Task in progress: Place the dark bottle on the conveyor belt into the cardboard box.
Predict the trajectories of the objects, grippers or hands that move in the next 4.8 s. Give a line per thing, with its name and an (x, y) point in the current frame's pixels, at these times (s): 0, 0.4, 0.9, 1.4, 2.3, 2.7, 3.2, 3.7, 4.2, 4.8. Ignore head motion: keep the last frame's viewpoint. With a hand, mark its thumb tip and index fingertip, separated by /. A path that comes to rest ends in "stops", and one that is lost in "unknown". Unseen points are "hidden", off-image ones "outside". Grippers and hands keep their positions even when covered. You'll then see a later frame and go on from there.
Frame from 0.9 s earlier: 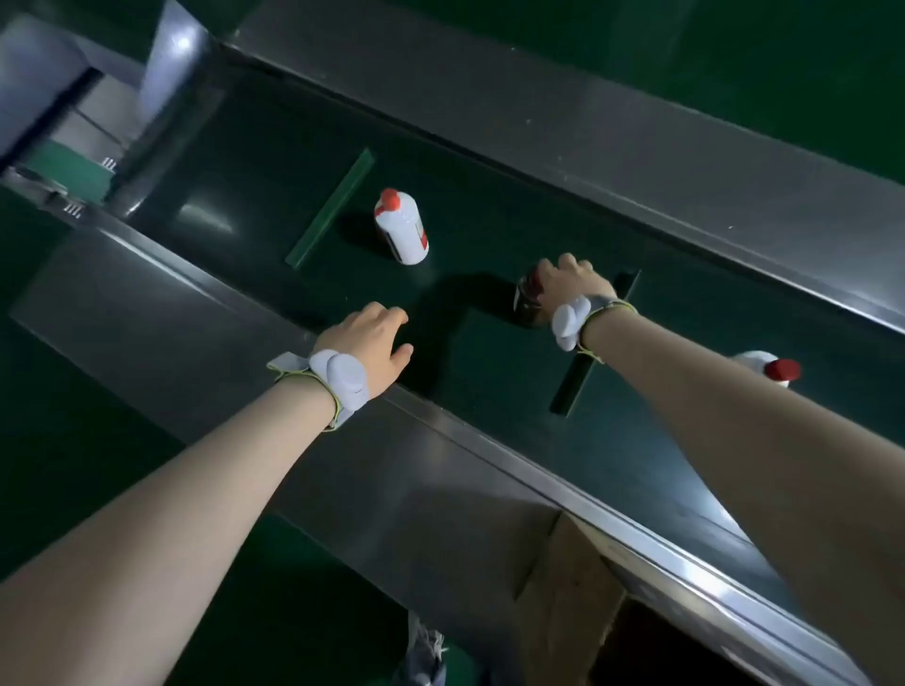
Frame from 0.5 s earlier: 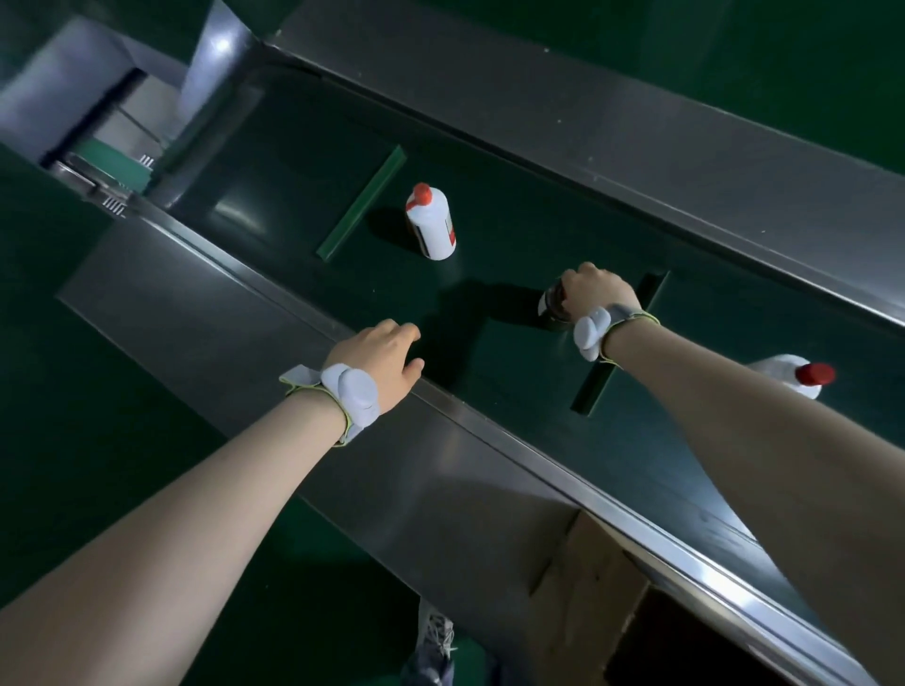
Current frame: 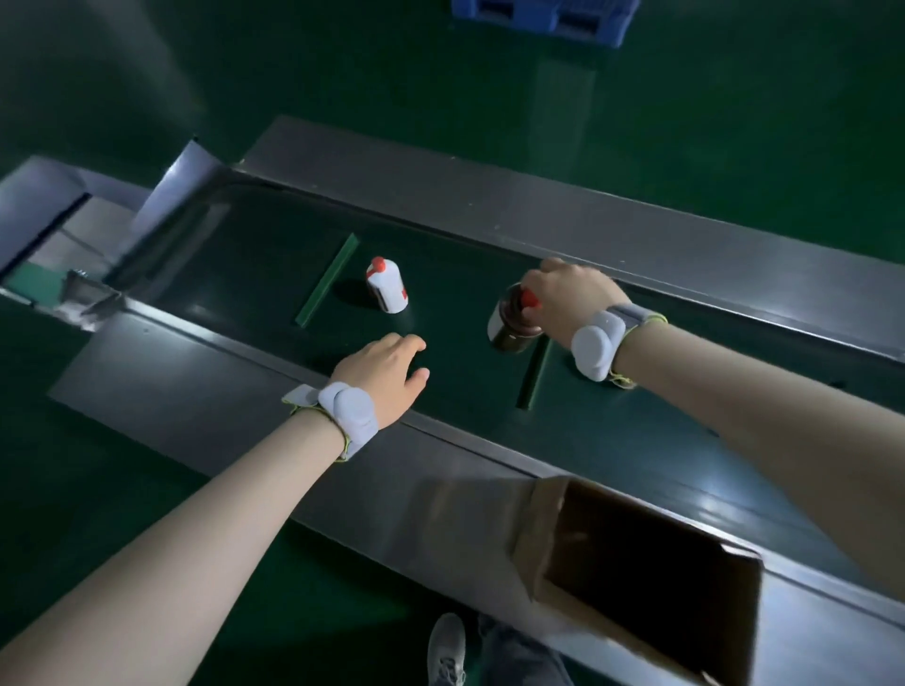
dark brown bottle with red cap: (515, 320) (610, 457) (593, 548) (581, 531) (566, 511) stops
black bottle with red cap: hidden hidden (777, 413) (777, 413) (777, 413) (777, 413) (777, 413) (781, 407) (844, 427) (870, 569)
left hand: (421, 364)/(417, 343) (511, 435)/(503, 395) (544, 493)/(541, 455) (517, 484)/(545, 466) (681, 489)/(669, 437) (832, 474)/(812, 424) (827, 399)/(803, 374) (721, 399)/(703, 385) (729, 421)/(709, 400) (707, 496)/(695, 449)
right hand: (536, 294)/(537, 290) (645, 431)/(643, 414) (622, 539)/(621, 526) (579, 512)/(569, 498) (731, 532)/(729, 502) outside outside (820, 409)/(817, 401) (891, 410)/(895, 408) outside

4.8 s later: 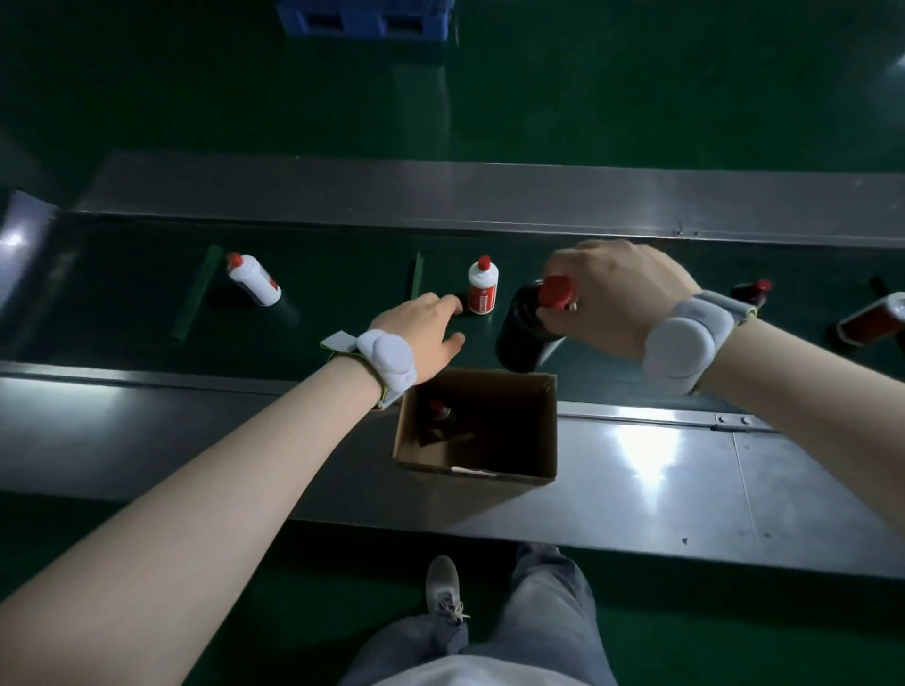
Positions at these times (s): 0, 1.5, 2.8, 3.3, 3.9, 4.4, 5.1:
black bottle with red cap: (530, 327) (483, 416) hidden hidden (479, 420) stops
dark bottle with tan label: (749, 296) (749, 296) (730, 308) (720, 317) (673, 257) (516, 364) (518, 423)
left hand: (461, 329)/(457, 304) (445, 369)/(447, 366) (680, 261)/(665, 261) (658, 278)/(647, 277) (613, 267)/(604, 261) (493, 355)/(481, 356) (470, 391)/(468, 386)
right hand: (540, 301)/(558, 296) (490, 387)/(496, 386) (757, 297)/(763, 287) (755, 298)/(755, 298) (724, 222)/(726, 216) (534, 333)/(533, 322) (522, 401)/(524, 411)

